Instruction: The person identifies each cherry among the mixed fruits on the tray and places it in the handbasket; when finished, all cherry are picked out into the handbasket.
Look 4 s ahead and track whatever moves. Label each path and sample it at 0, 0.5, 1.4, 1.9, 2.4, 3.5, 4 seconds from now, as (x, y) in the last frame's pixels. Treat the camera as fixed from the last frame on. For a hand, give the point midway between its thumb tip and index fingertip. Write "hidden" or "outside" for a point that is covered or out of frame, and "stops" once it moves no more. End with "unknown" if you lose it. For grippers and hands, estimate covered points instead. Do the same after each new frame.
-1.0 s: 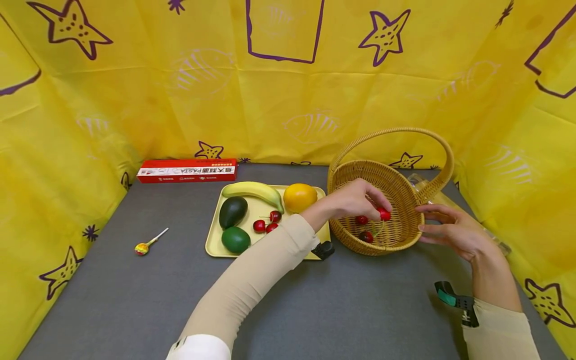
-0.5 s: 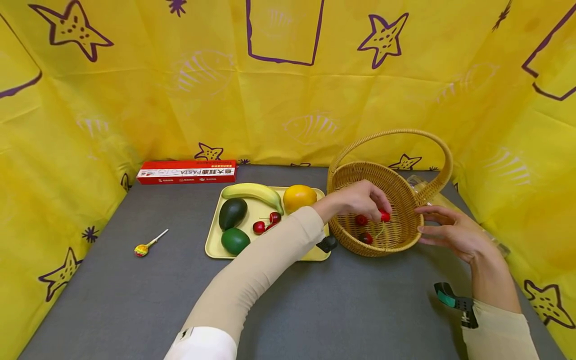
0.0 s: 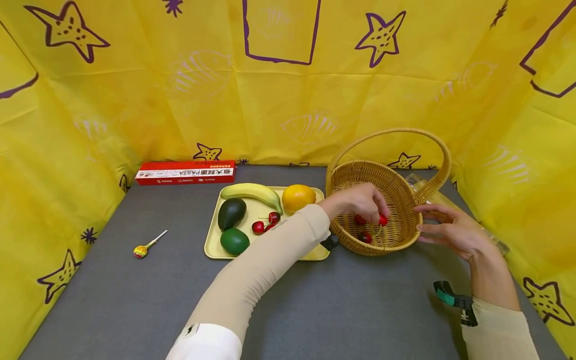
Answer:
red cherry: (383, 220) (380, 227) (386, 238) stops
left hand: (380, 222) (377, 228) (375, 228) (377, 223) (381, 220) (359, 222) (340, 220)

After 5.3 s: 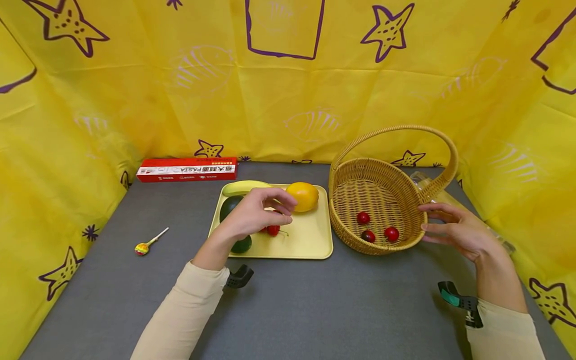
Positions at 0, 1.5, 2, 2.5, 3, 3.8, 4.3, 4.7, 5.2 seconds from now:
red cherry: (260, 226) (260, 226) (260, 226) (260, 226) (262, 225) (262, 225) (264, 223) (268, 223) (272, 223)
left hand: (291, 215) (266, 221) (262, 221) (262, 224) (261, 226) (262, 228) (262, 227) (267, 226) (273, 226)

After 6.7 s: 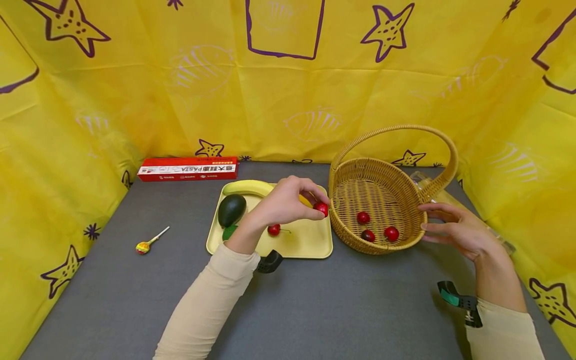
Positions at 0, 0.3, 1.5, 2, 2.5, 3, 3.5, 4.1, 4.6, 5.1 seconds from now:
red cherry: (321, 209) (334, 207) (372, 198) (381, 195) (390, 194) (386, 198) (382, 205) (379, 211) (377, 213) (376, 216)
left hand: (323, 211) (336, 209) (376, 201) (384, 198) (391, 196) (387, 200) (382, 206) (380, 213) stops

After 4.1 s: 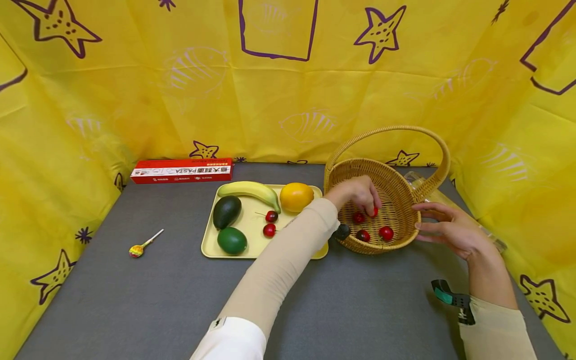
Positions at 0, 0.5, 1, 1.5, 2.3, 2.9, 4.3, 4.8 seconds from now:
left hand: (374, 212) (372, 213) (374, 214) (381, 207) (382, 205) (375, 211) (302, 213) (283, 216)

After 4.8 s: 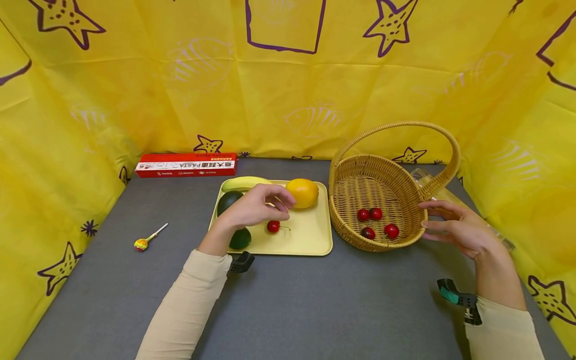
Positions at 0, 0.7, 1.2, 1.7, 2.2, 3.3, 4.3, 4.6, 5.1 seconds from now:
red cherry: (274, 226) (274, 226) (274, 226) (274, 226) (274, 226) (278, 226) (286, 223) (289, 222) (300, 218)
left hand: (288, 213) (275, 216) (272, 220) (273, 224) (272, 228) (274, 229) (282, 227) (285, 224) (298, 220)

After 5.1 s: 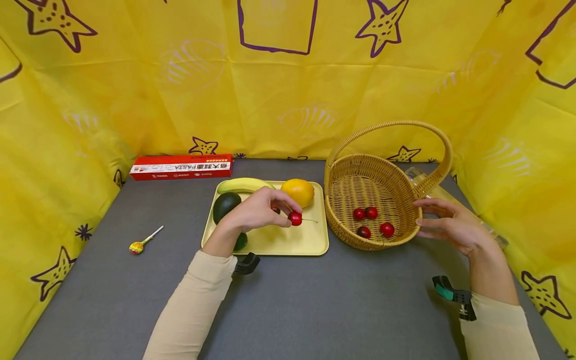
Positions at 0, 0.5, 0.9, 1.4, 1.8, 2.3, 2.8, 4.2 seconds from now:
red cherry: (295, 218) (313, 214) (329, 210) (347, 206) (360, 202) (373, 199) (380, 196) (371, 196)
left hand: (293, 220) (311, 216) (327, 212) (346, 209) (358, 204) (372, 201) (379, 196) (367, 196)

